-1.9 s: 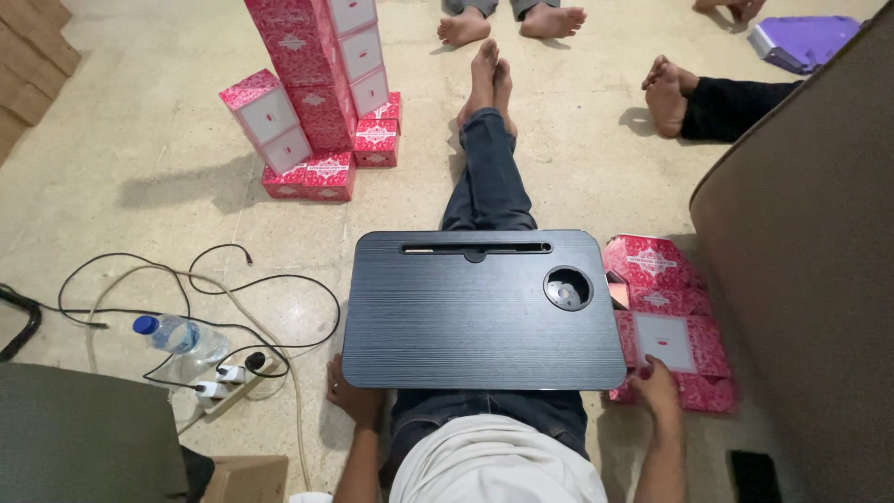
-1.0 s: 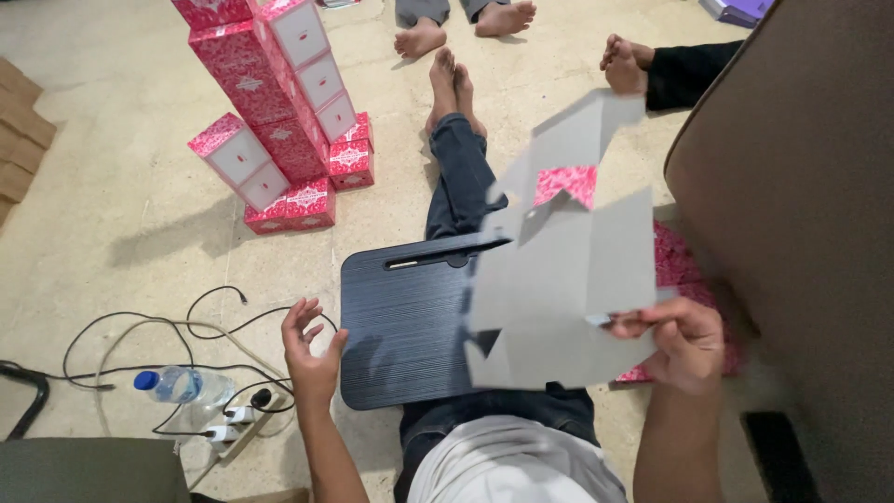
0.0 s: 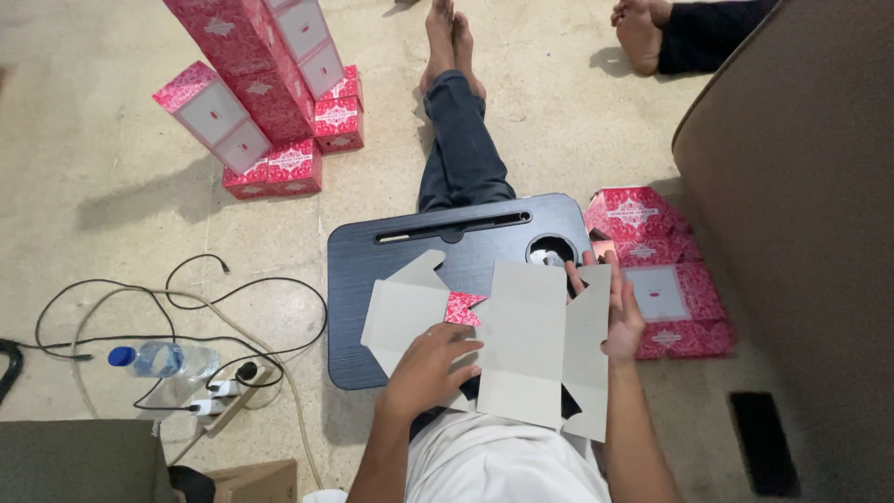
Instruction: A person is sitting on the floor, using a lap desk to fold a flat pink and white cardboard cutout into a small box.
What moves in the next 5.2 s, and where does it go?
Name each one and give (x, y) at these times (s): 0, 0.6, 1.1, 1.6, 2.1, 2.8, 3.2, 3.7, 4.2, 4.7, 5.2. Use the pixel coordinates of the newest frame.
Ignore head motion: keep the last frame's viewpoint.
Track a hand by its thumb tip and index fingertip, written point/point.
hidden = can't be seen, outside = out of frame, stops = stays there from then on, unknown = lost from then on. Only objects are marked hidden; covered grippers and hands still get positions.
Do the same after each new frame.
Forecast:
pink and white cardboard box cutout: (489, 335) (459, 323) (428, 321) (421, 320) (418, 313) (419, 313) (416, 310) (414, 312) (414, 305) stops
left hand: (476, 370)/(479, 348) (472, 305)/(446, 271) (434, 297)/(393, 266) (444, 307)/(430, 288) (475, 315)/(451, 283) (477, 314)/(455, 281) (472, 312)/(450, 280) (471, 316)/(452, 280) (471, 309)/(453, 275) stops
right hand: (629, 282)/(611, 251) (532, 299)/(530, 263) (504, 357)/(497, 313) (487, 361)/(482, 323) (497, 377)/(488, 329) (478, 304)/(488, 263) (478, 368)/(484, 318) (473, 318)/(492, 268) (477, 357)/(490, 301) (469, 305)/(489, 261) (470, 352)/(490, 299)

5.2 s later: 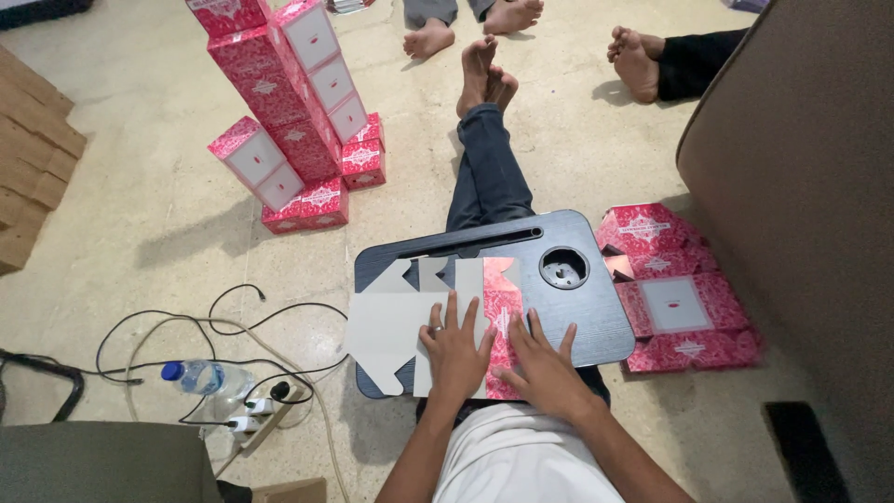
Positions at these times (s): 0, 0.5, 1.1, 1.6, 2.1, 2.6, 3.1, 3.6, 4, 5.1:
pink and white cardboard box cutout: (440, 328) (439, 336) (436, 331) (437, 338) (438, 335) (439, 335) (446, 339) (470, 321) (478, 333) (470, 317)
left hand: (494, 327)/(477, 301) (494, 339)/(477, 311) (492, 334)/(474, 302) (492, 340)/(475, 311) (493, 337)/(479, 312) (490, 339)/(483, 315) (504, 360)/(495, 355) (507, 363)/(507, 353) (516, 377)/(524, 373) (418, 337)/(417, 312)
right hand: (493, 372)/(510, 319) (493, 338)/(515, 288) (494, 383)/(510, 322) (494, 335)/(511, 287) (502, 395)/(511, 342) (498, 335)/(512, 288) (507, 326)/(509, 292) (512, 371)/(533, 382) (542, 326)/(555, 369) (489, 375)/(485, 335)

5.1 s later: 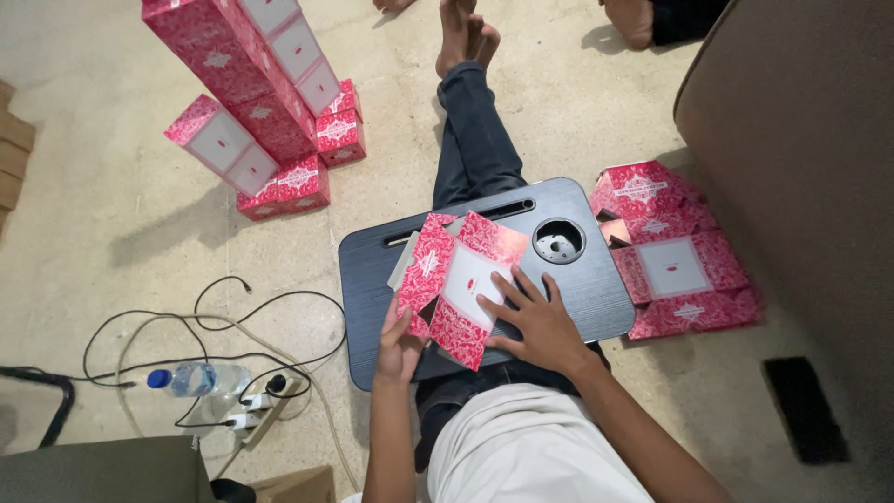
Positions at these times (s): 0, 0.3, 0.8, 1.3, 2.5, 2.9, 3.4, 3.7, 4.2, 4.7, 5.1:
pink and white cardboard box cutout: (461, 286) (454, 286) (453, 287) (446, 281) (465, 254) (525, 259) (504, 258) (503, 261) (495, 253) (480, 258) (445, 270)
left hand: (410, 310)/(407, 286) (406, 304)/(379, 275) (484, 335)/(466, 295) (501, 336)/(458, 284) (488, 323)/(470, 284) (495, 315)/(496, 315) (508, 315)/(503, 325) (495, 317)/(492, 328) (462, 301)/(469, 319) (490, 321)/(479, 296) (472, 331)/(461, 295)
right hand: (484, 344)/(477, 303) (484, 339)/(476, 313) (497, 343)/(489, 333) (505, 290)/(506, 265) (499, 284)/(500, 292) (503, 303)/(508, 309) (533, 287)/(504, 316) (563, 279)/(523, 296) (495, 305)/(512, 316) (505, 304)/(496, 296) (495, 296)/(486, 264)

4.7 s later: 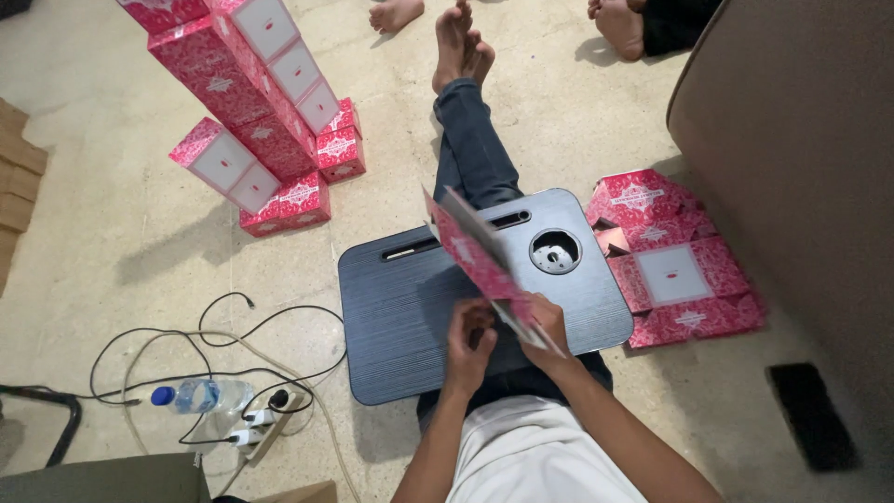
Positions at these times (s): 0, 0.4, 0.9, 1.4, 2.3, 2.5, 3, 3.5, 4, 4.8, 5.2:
pink and white cardboard box cutout: (486, 265) (452, 279) (489, 253) (483, 269) (437, 267) (435, 272) (433, 272) (434, 270) (435, 268) (478, 232) (484, 279)
left hand: (497, 327)/(486, 303) (479, 339)/(468, 303) (469, 319)/(468, 295) (428, 310)/(432, 307) (477, 314)/(476, 288) (476, 315)/(472, 290) (477, 322)/(471, 290) (481, 324)/(468, 283) (485, 320)/(470, 284) (458, 311)/(436, 288) (502, 344)/(479, 316)
right hand: (511, 311)/(502, 303) (501, 303)/(492, 272) (551, 280)/(535, 247) (555, 300)/(588, 249) (479, 322)/(472, 297) (483, 318)/(470, 302) (494, 318)/(482, 298) (510, 294)/(504, 272) (503, 300)/(506, 283) (510, 281)/(511, 288) (480, 335)/(487, 327)

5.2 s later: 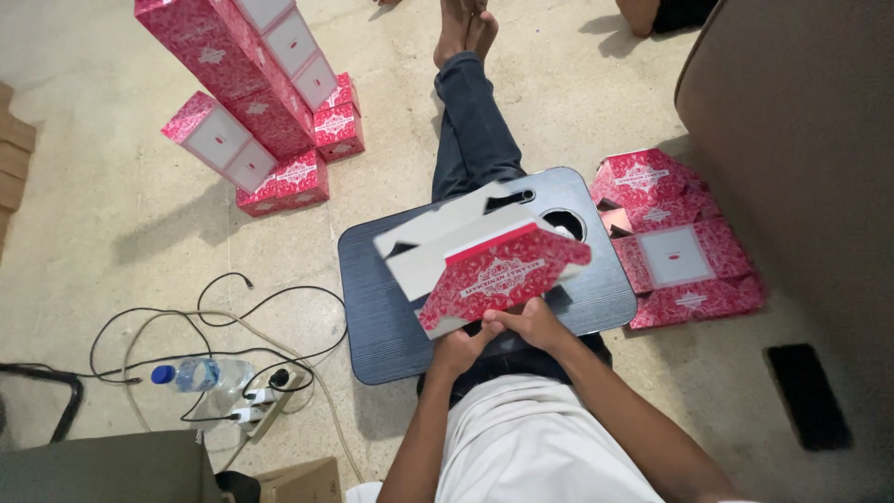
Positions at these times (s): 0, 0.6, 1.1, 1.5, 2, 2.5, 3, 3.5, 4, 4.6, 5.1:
pink and white cardboard box cutout: (485, 261) (479, 265) (466, 264) (468, 265) (466, 263) (463, 266) stops
left hand: (503, 327)/(479, 299) (486, 309)/(468, 282) (478, 304)/(466, 287) (477, 305)/(474, 333) (474, 299)/(473, 334) (488, 306)/(465, 291) (480, 300)/(477, 330) (481, 297)/(476, 330) (483, 302)/(479, 329) (488, 307)/(480, 330) (476, 302)/(482, 332)
right hand: (480, 317)/(488, 310) (494, 296)/(495, 323) (494, 286)/(508, 313) (526, 265)/(506, 310) (518, 263)/(505, 309) (485, 306)/(504, 319) (522, 267)/(496, 315) (486, 301)/(502, 320) (507, 280)/(490, 314) (492, 301)/(495, 317) (506, 267)/(500, 319)

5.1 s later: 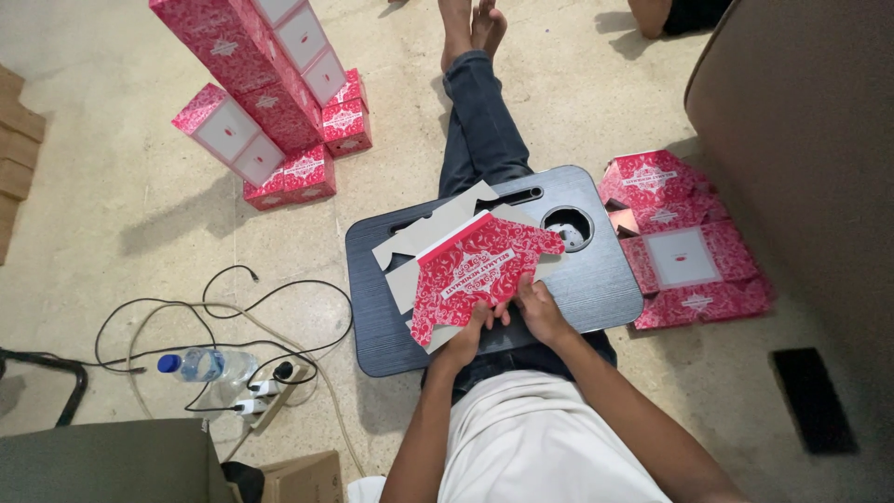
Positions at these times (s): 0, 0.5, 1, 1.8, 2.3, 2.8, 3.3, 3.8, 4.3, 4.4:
pink and white cardboard box cutout: (467, 265) (465, 263) (465, 262) (467, 263) (469, 265) (511, 245) (524, 257) (508, 225) (519, 254) (529, 247)
left hand: (482, 297)/(487, 327) (482, 293)/(491, 324) (486, 292)/(492, 323) (497, 297)/(493, 323) (487, 290)/(493, 324) (495, 300)/(497, 318) (463, 295)/(473, 309) (447, 295)/(433, 264) (459, 313)/(438, 269) (478, 340)/(474, 292)
right hand: (513, 261)/(505, 314) (504, 274)/(502, 314) (496, 285)/(498, 312) (494, 292)/(503, 316) (536, 265)/(500, 312) (548, 265)/(524, 303) (511, 307)/(510, 291) (498, 296)/(501, 299) (486, 303)/(491, 307) (485, 302)/(490, 309)

